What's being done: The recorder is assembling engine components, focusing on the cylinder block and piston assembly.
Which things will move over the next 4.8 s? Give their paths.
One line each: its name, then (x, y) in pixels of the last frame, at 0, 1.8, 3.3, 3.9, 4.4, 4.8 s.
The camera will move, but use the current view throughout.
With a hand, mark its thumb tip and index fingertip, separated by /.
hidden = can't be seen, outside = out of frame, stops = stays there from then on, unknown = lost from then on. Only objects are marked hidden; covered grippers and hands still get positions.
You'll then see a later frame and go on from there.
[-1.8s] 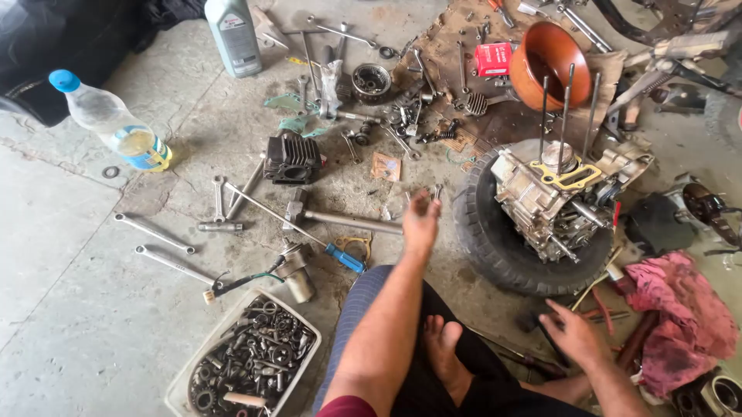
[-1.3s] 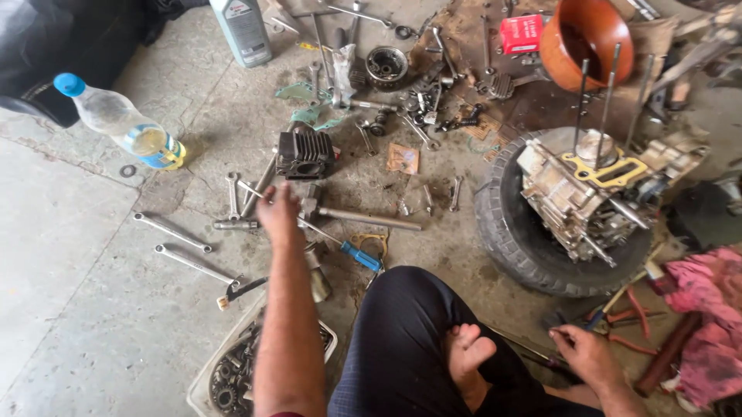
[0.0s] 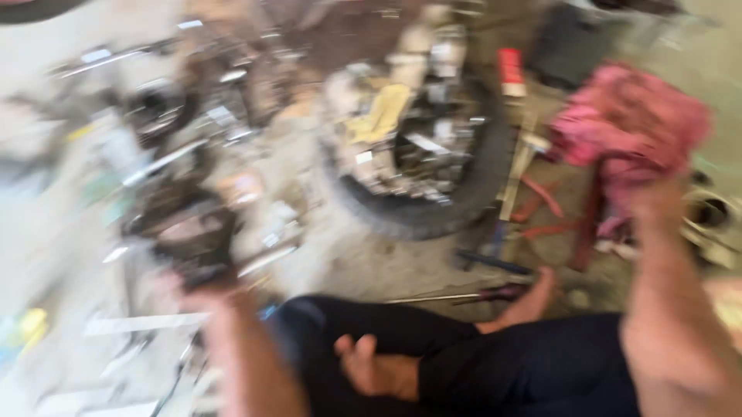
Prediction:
black finned cylinder block: (185, 232) (346, 250) (343, 265) (304, 294) (333, 280) (357, 256)
pink rag: (632, 133) (432, 288) (389, 266) (368, 266) (378, 278) (394, 275)
left hand: (208, 249)/(218, 208) (372, 290)/(365, 263) (313, 283)/(337, 254) (259, 283)/(300, 228) (278, 276)/(320, 231) (308, 242)/(345, 228)
right hand: (506, 188)/(510, 167) (465, 282)/(456, 261) (390, 298)/(386, 280) (365, 272)/(362, 251) (362, 271)/(354, 250) (386, 247)/(385, 238)

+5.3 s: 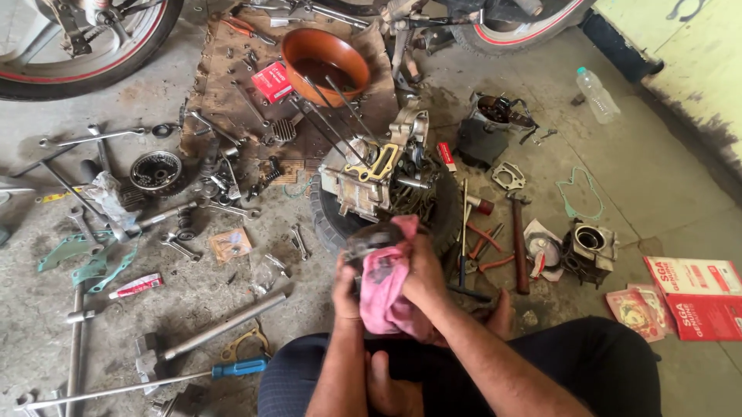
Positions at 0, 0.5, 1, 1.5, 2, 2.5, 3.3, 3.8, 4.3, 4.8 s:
black finned cylinder block: (368, 249) (327, 268) (325, 272) (343, 272) (385, 294) (406, 257) (328, 266) (326, 273) (367, 288) (366, 271)
pink rag: (388, 284) (367, 284) (401, 271) (379, 279) hidden hidden (426, 274) (375, 292) (389, 318) (403, 296)
left hand: (345, 269)/(357, 248) (283, 278)/(312, 254) (308, 257)/(337, 237) (304, 258)/(344, 242) (344, 262)/(368, 263) (324, 285)/(350, 268) (349, 262)/(360, 246) (319, 266)/(348, 247) (340, 279)/(365, 260) (338, 262)/(359, 245)
right hand: (389, 255)/(393, 223) (365, 287)/(360, 284) (422, 236)/(418, 220) (371, 313)/(377, 310) unknown

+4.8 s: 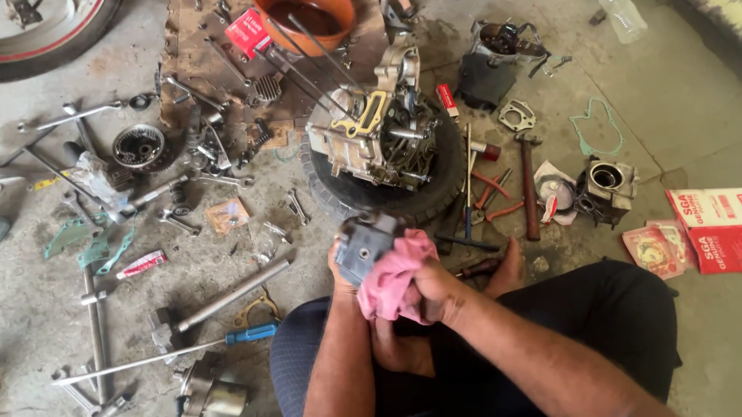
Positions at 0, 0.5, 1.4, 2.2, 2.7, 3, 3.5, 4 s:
black finned cylinder block: (365, 247) (332, 245) (352, 253) (328, 255) (380, 263) (403, 265) (383, 263) (342, 238)
pink rag: (397, 278) (460, 239) (407, 237) (512, 238) (515, 227) stops
left hand: (335, 240)/(356, 221) (336, 239)/(352, 216) (343, 236)/(351, 205) (317, 234)/(333, 209) (369, 280)/(356, 214) (312, 254)/(350, 198) (329, 239)/(372, 229) (299, 263)/(309, 219)
right hand: (396, 264)/(379, 272) (497, 208)/(476, 198) (403, 216)/(395, 213) (496, 233)/(506, 205) (408, 218)/(355, 239) (423, 223)/(380, 228) (374, 209)/(375, 244) (401, 223)/(361, 224)

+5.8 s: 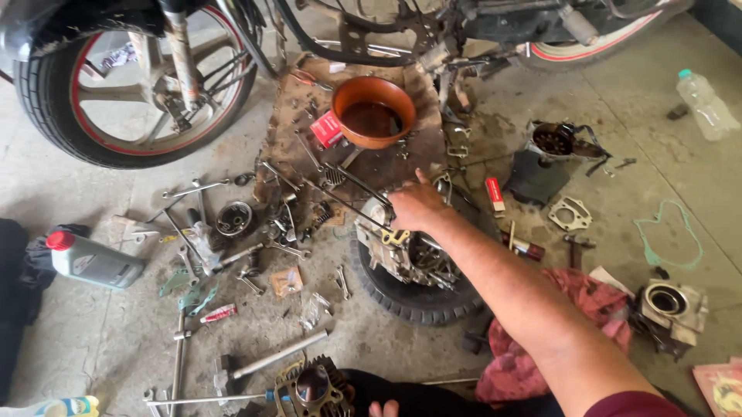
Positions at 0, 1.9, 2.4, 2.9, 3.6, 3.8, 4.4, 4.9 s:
black finned cylinder block: hidden hidden hidden hidden (270, 300) (244, 237) (271, 189) (281, 167)
metal engine crankcase with studs and piston: (406, 243) (410, 226) (418, 228) (421, 228) (428, 233) (427, 231) (437, 225) (432, 225)
right hand: (395, 227)/(393, 199) (373, 209)/(389, 217) (378, 205)/(384, 206) (375, 212)/(377, 211) (370, 238)/(379, 209) (369, 240)/(380, 213) stops

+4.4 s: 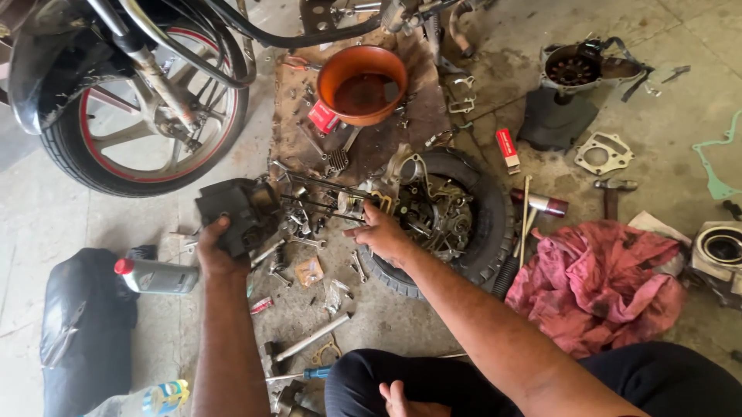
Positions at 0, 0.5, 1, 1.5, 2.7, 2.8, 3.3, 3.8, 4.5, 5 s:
black finned cylinder block: (239, 215) (239, 194) (261, 191) (270, 189) (286, 175) (288, 173) (283, 173) (293, 176) (329, 185) (332, 185)
metal engine crankcase with studs and piston: (423, 208) (417, 210) (426, 209) (432, 208) (437, 206) (437, 206) (438, 206) stops
left hand: (224, 223)/(224, 196) (233, 200)/(228, 168) (258, 202)/(244, 155) (267, 204)/(252, 152) (283, 190)/(282, 143) (286, 191)/(282, 139) (281, 191)/(276, 135) (292, 195)/(287, 141) (329, 202)/(316, 151) (334, 204)/(301, 149)
right hand: (359, 242)/(367, 201) (358, 240)/(368, 201) (360, 239)/(371, 201) (362, 238)/(372, 198) (365, 231)/(380, 194) (365, 232)/(380, 194) (366, 234)/(381, 194) stops

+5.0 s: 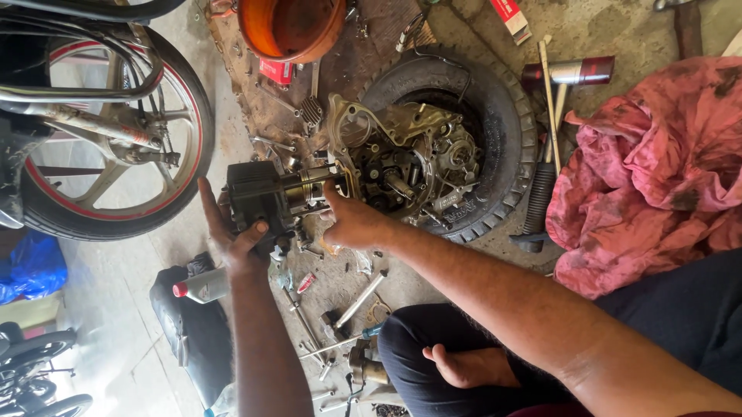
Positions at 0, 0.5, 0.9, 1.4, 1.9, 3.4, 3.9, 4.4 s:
black finned cylinder block: (259, 203) (262, 203) (264, 205) (259, 206) (264, 206) (263, 231) (262, 250) (279, 284)
metal engine crankcase with studs and piston: (402, 162) (403, 160) (402, 164) (400, 162) (400, 161) (393, 170) (383, 170) (375, 170)
left hand: (264, 229)/(206, 178) (264, 227)/(208, 179) (265, 227)/(210, 181) (266, 229)/(193, 189) (269, 232)/(199, 188) (270, 266)/(218, 213) (282, 286)/(225, 229) (305, 306)/(237, 273)
right hand: (331, 239)/(334, 177) (331, 237)/(335, 177) (315, 197)/(314, 192) (317, 205)/(324, 184) (318, 200)/(328, 175) (321, 249)/(331, 188) (323, 263)/(326, 204) (339, 288)/(335, 236)

